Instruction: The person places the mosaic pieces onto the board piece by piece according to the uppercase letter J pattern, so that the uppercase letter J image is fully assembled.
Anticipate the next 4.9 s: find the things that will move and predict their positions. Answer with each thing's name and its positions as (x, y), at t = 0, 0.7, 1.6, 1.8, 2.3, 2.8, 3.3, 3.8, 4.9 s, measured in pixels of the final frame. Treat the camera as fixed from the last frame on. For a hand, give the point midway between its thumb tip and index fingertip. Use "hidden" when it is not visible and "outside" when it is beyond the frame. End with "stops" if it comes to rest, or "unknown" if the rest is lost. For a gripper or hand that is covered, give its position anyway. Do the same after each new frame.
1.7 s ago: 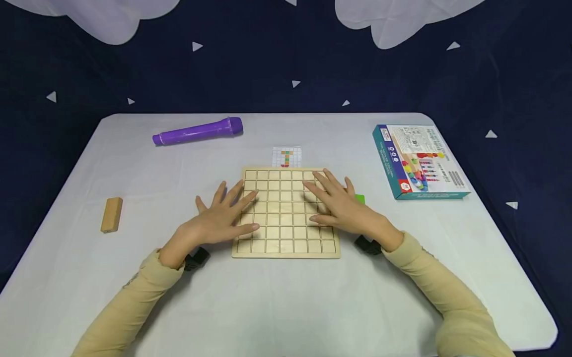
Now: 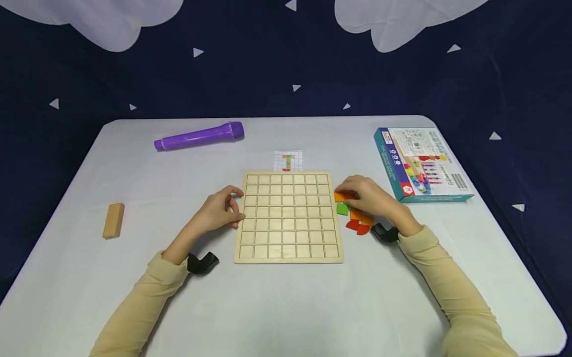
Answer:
orange square tile: (340, 197) (340, 194) (310, 188) (304, 189) (289, 189) (280, 189) stops
right hand: (340, 197) (341, 194) (312, 187) (306, 188) (290, 189) (281, 189) (278, 190) (278, 189) (319, 183)

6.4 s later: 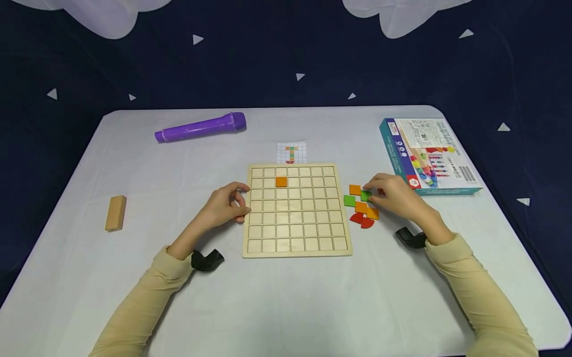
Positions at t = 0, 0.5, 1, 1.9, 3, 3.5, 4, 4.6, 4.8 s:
green square tile: (366, 196) (366, 196) (367, 195) (345, 185) (306, 177) (300, 182) (298, 183) (295, 186) (294, 185)
right hand: (368, 194) (369, 197) (371, 197) (347, 186) (308, 178) (301, 181) (300, 183) (297, 186) (295, 186)

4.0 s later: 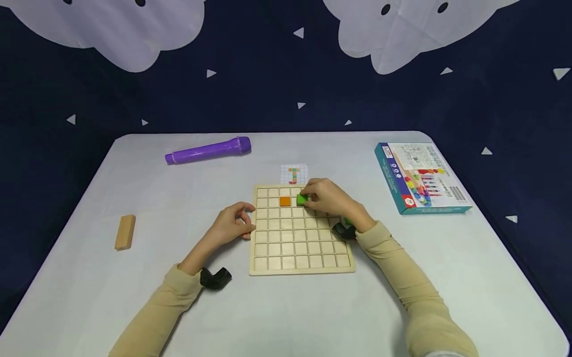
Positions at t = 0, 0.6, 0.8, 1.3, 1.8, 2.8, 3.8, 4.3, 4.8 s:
orange square tile: (355, 206) (355, 206) (355, 206) (355, 206) (355, 206) (355, 206) (353, 207) (352, 201) (338, 192)
right hand: (303, 200) (301, 202) (299, 202) (298, 203) (299, 201) (350, 202) (354, 208) (353, 202) (338, 192)

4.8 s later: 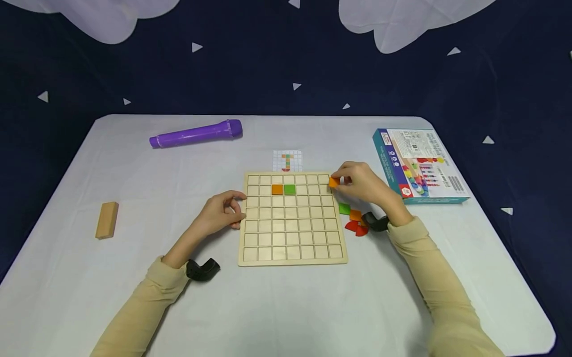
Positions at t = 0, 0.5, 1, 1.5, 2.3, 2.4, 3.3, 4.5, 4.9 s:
orange square tile: (333, 182) (319, 184) (310, 187) (303, 189) stops
right hand: (334, 183) (318, 184) (309, 187) (304, 190) (301, 189) (300, 189) (326, 190) (357, 211) (358, 215)

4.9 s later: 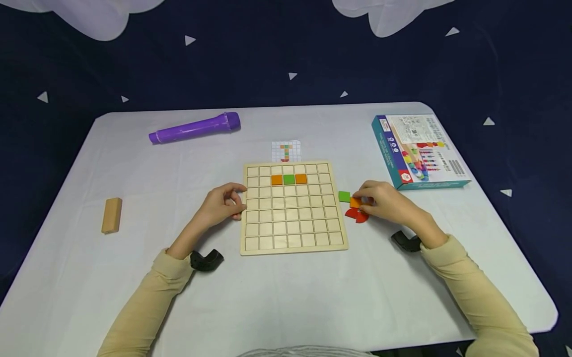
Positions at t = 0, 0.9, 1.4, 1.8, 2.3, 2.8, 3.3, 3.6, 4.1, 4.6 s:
orange square tile: (356, 202) (355, 199) (354, 195) (343, 193) (328, 190) (312, 188) (301, 190) (296, 190) (291, 190) (290, 190)
right hand: (358, 203) (359, 200) (356, 196) (345, 193) (330, 191) (314, 189) (302, 190) (298, 191) (292, 193) (291, 190)

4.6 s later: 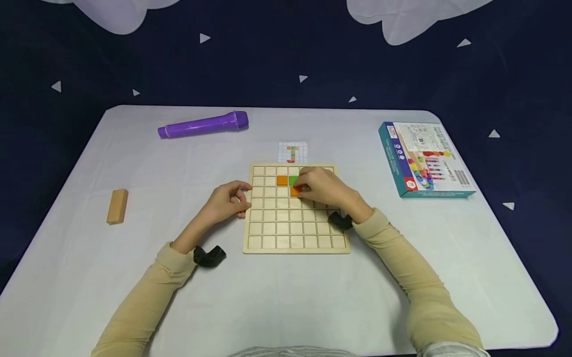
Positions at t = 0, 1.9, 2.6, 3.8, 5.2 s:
green square tile: (347, 201) (347, 201) (348, 200) (321, 195) (298, 202)
right hand: (297, 191) (343, 198) (349, 202) (321, 195) (298, 205)

